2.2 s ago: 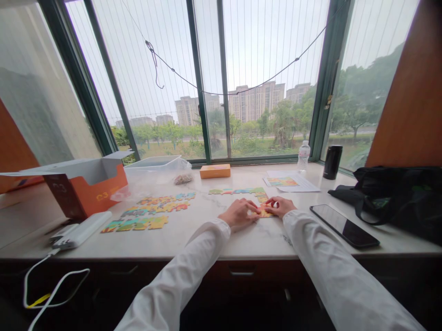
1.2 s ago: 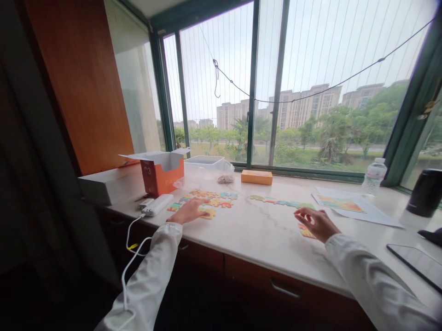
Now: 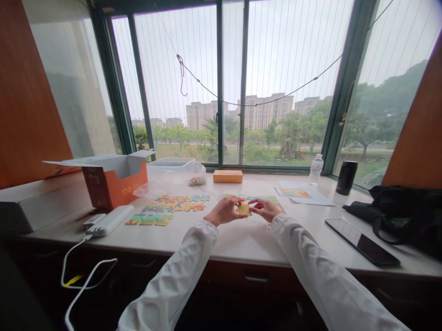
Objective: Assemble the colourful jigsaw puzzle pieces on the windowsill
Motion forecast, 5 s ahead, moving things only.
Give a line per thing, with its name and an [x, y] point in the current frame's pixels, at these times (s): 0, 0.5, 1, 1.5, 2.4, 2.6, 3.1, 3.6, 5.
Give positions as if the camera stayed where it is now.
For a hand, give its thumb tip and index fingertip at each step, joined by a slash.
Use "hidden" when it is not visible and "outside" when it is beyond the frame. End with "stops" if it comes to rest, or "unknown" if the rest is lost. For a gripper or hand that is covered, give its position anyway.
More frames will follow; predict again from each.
yellow jigsaw piece: [243, 209] [255, 211] [255, 216] [188, 221] [180, 220] stops
red-orange jigsaw piece: [197, 208] [197, 208] [197, 208] [197, 208] [197, 208] [197, 208] [202, 206] [223, 199] [264, 218]
left hand: [248, 218]/[247, 202] [259, 218]/[257, 206] [258, 224]/[255, 210] [190, 223]/[190, 213] [197, 215]/[198, 203] [195, 215]/[197, 205] [200, 212]/[202, 198] [221, 207]/[224, 191] [258, 223]/[261, 220]
right hand: [248, 209]/[248, 206] [267, 206]/[264, 204] [267, 212]/[266, 214] [264, 214]/[264, 215] [215, 207]/[214, 208] [206, 206]/[205, 207] [207, 205]/[208, 203] [228, 207]/[227, 196] [269, 220]/[268, 217]

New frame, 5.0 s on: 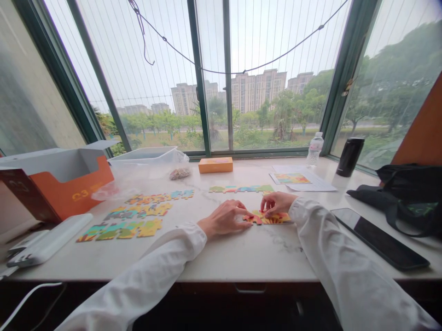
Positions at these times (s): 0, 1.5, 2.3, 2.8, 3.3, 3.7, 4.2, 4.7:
red-orange jigsaw piece: [257, 217] [265, 208] stops
left hand: [250, 225]/[254, 219] [262, 209]/[265, 206] [266, 214]/[263, 208] [242, 192]/[242, 189] [139, 209]/[143, 205] [142, 220]/[148, 215] [143, 220]/[151, 215] [145, 221]/[153, 217]
right hand: [264, 218]/[262, 213] [268, 206]/[271, 204] [269, 204]/[271, 202] [268, 192]/[271, 194] [266, 195]/[271, 198] [267, 197]/[271, 197] [255, 195]/[260, 195] [219, 194]/[221, 194]

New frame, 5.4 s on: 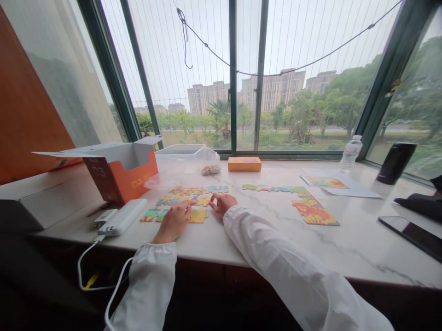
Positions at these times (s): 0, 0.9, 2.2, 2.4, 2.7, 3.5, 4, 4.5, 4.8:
left hand: [191, 207]/[197, 202] [186, 206]/[191, 203] [160, 232]/[167, 223] [162, 235]/[170, 224] [154, 229]/[161, 217] [148, 237]/[159, 226] [153, 236]/[162, 227] [161, 238]/[171, 230] [160, 239]/[172, 228]
right hand: [210, 203]/[212, 202] [204, 218]/[205, 213] [196, 227]/[192, 216] [193, 229]/[192, 225] [192, 231]/[190, 226] [193, 227]/[191, 226] [192, 229]/[189, 225] stops

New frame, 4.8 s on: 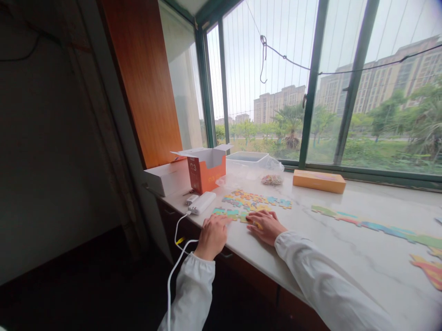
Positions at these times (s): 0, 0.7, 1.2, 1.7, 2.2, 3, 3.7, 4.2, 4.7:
yellow jigsaw piece: [257, 224] [255, 224] [261, 220] [265, 220] [266, 220] [266, 220] [264, 218] stops
left hand: [224, 225]/[233, 220] [222, 222]/[227, 213] [230, 220]/[234, 214] [247, 225]/[254, 227] [248, 225]/[255, 224] [243, 223]/[247, 218] [243, 221]/[246, 218] [235, 217]/[241, 219] [233, 214]/[237, 218]
right hand: [248, 226]/[246, 220] [247, 224]/[244, 218] [255, 223]/[253, 215] [258, 221]/[259, 219] [256, 221]/[255, 219] [257, 224]/[256, 218] [257, 221]/[256, 217] [263, 218]/[263, 217] [265, 218]/[263, 217]

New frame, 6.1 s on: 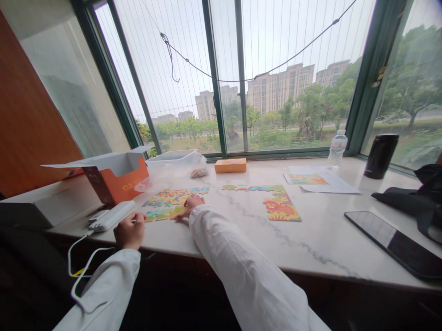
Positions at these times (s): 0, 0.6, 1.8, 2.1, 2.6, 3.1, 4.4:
yellow jigsaw piece: hidden [175, 211] [179, 209] [178, 210] [177, 215] [178, 217] [176, 220]

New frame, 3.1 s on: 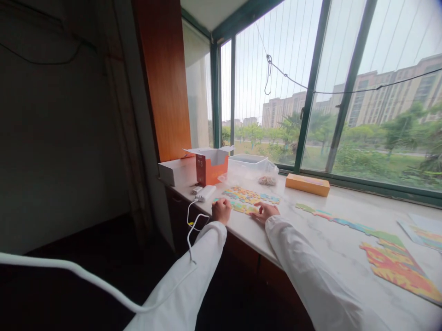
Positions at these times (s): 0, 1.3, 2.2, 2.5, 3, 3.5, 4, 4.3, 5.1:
left hand: [226, 202]/[230, 207] [228, 203]/[233, 207] [229, 203]/[233, 206] [229, 202]/[233, 206] [228, 202]/[233, 206] [226, 201]/[231, 207] [234, 197]/[238, 200] [242, 185]/[245, 187] [246, 199]/[246, 196]
right hand: [251, 213]/[253, 207] [264, 205]/[267, 205] [257, 205]/[263, 203] [257, 205]/[262, 199] [256, 205]/[260, 200] [256, 205]/[259, 199] [255, 204]/[257, 197] [255, 204]/[257, 198] [257, 204]/[259, 201]

